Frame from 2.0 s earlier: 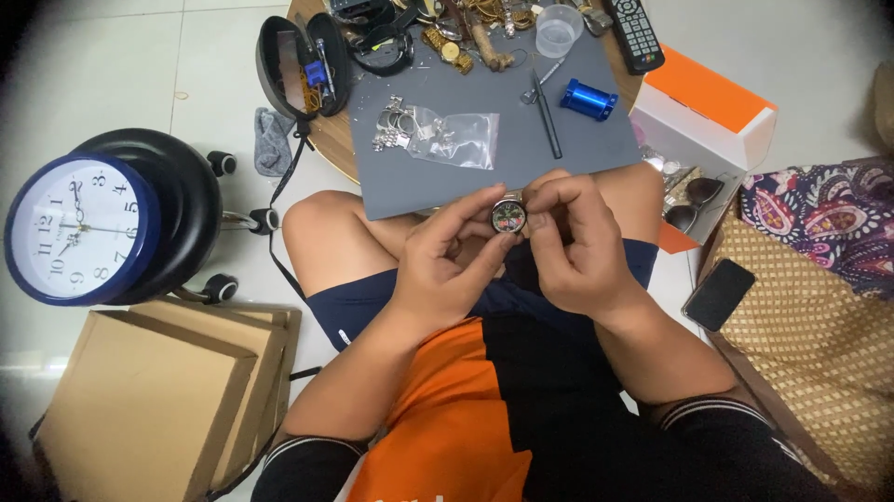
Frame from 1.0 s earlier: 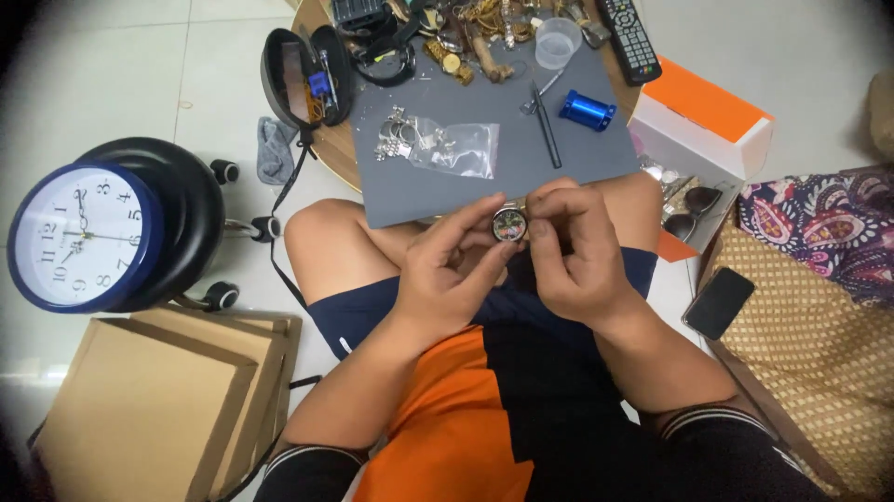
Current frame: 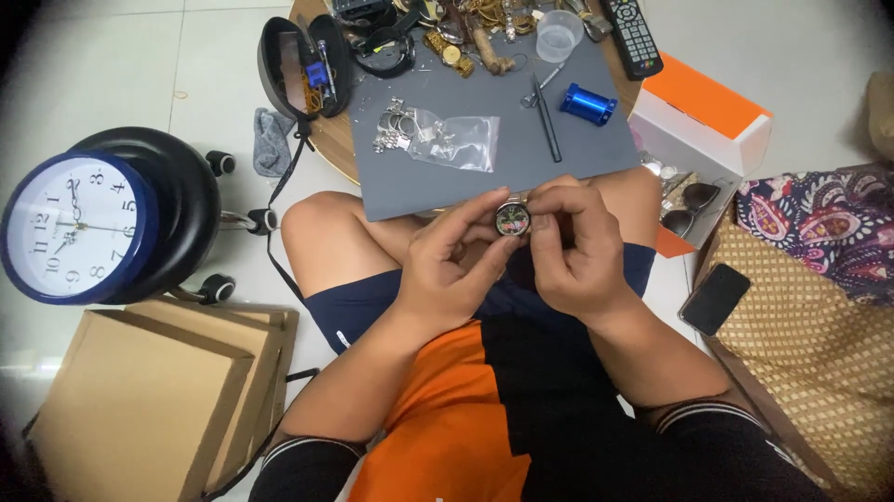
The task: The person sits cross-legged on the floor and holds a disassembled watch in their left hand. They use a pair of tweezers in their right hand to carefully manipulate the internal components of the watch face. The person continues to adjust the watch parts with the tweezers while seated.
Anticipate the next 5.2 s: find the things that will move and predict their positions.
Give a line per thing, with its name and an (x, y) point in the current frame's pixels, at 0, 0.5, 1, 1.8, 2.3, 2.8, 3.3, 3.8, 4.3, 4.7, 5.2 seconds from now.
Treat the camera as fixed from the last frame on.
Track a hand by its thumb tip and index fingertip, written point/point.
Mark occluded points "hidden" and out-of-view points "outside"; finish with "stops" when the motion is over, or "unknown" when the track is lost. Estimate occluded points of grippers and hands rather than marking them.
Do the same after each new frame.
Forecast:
small round silver watch: (513, 219) (506, 217) (513, 221) (510, 220) (509, 220) (508, 220) (508, 219) (505, 221) (462, 239) (456, 241) (418, 235)
left hand: (519, 243)/(509, 189) (511, 238)/(504, 186) (515, 245)/(508, 187) (514, 247)/(502, 191) (513, 244)/(505, 186) (513, 243)/(508, 188) (512, 241)/(507, 186) (512, 244)/(506, 188) (467, 258)/(459, 218) (460, 262)/(450, 221) (422, 253)/(413, 216)
right hand: (545, 206)/(529, 207) (542, 210)/(544, 192) (545, 201)/(537, 201) (534, 218)/(550, 189) (537, 218)/(541, 197) (538, 217)/(542, 198) (539, 217)/(539, 200) (531, 216)/(532, 204) (531, 180)/(531, 174) (551, 44)/(559, 37) (373, 57)/(364, 35)

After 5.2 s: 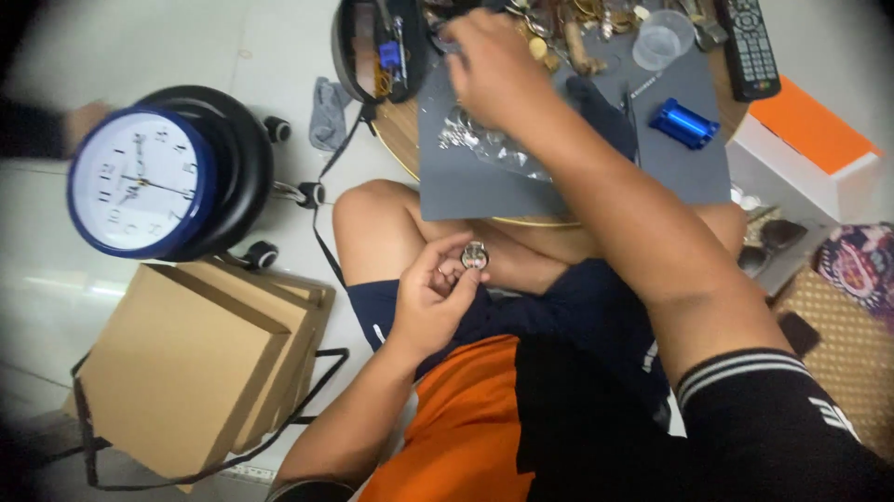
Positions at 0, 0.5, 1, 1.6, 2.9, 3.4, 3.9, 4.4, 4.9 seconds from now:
small round silver watch: (475, 257) (436, 286) (461, 272) (600, 271) (614, 285) (590, 269) stops
long metal tweezers: hidden hidden outside (718, 305) (733, 276) (725, 314) (723, 317) (724, 295) (709, 320)
left hand: (477, 277)/(473, 236) (440, 305)/(432, 269) (464, 291)/(458, 253) (607, 298)/(604, 238) (613, 302)/(625, 247) (587, 294)/(584, 230) (587, 294)/(589, 230) (589, 291)/(588, 228) (584, 288)/(582, 224)
right hand: (455, 60)/(450, 36) (399, 30)/(401, 37) (453, 26)/(471, 9) (628, 304)/(660, 267) (653, 295)/(654, 283) (629, 312)/(651, 276) (634, 310)/(651, 281) (648, 284)/(659, 263) (619, 299)/(647, 274)

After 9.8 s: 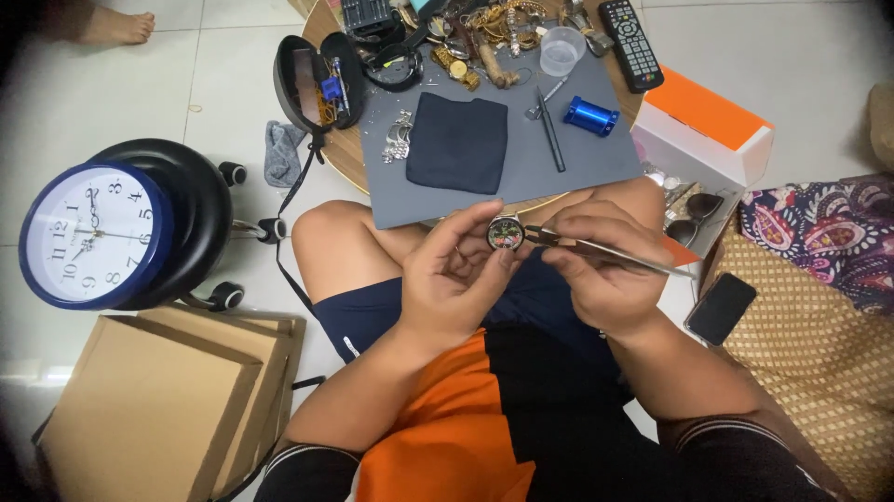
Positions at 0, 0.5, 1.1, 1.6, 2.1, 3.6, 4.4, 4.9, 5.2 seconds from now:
long metal tweezers: (608, 252) (607, 270) (615, 241) (607, 267) (607, 270) (611, 260) (606, 264) (612, 238) (611, 239)

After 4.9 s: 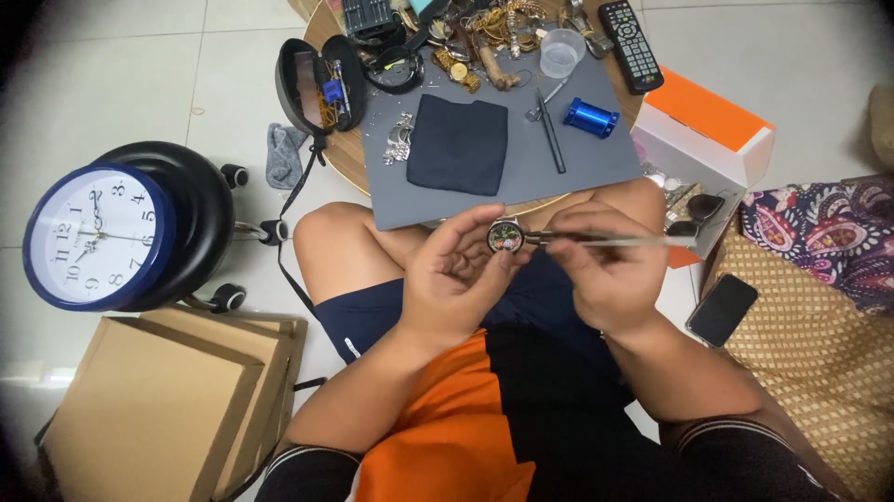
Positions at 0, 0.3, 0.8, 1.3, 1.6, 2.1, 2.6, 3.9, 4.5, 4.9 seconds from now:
long metal tweezers: (610, 240) (609, 242) (607, 253) (613, 250) (605, 262) (605, 242) (602, 269) (605, 213) (601, 258) (607, 233)
right hand: (549, 239)/(557, 231) (543, 238)/(554, 218) (531, 245)/(547, 230) (540, 245)/(555, 217) (528, 246)/(545, 227) (545, 237)/(551, 226) (530, 253)/(547, 237) (547, 222)/(549, 219) (532, 249)/(546, 231) (546, 235)/(551, 221)

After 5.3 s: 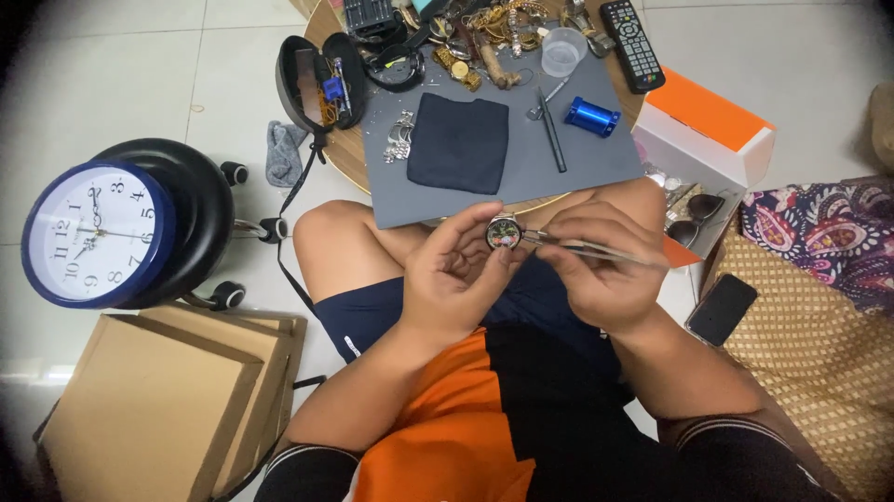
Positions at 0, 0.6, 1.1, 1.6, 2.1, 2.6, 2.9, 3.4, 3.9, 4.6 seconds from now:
long metal tweezers: (601, 251) (602, 255) (599, 240) (602, 255) (596, 210) (598, 252) (595, 211) (598, 243) stops
right hand: (533, 242)/(547, 224) (528, 245)/(546, 225) (548, 228)/(544, 230) (528, 242)/(543, 222) (548, 222)/(547, 216) (529, 240)/(545, 226) (551, 224)/(551, 217) (533, 231)/(543, 221) (533, 243)/(545, 222) (533, 240)/(549, 222)

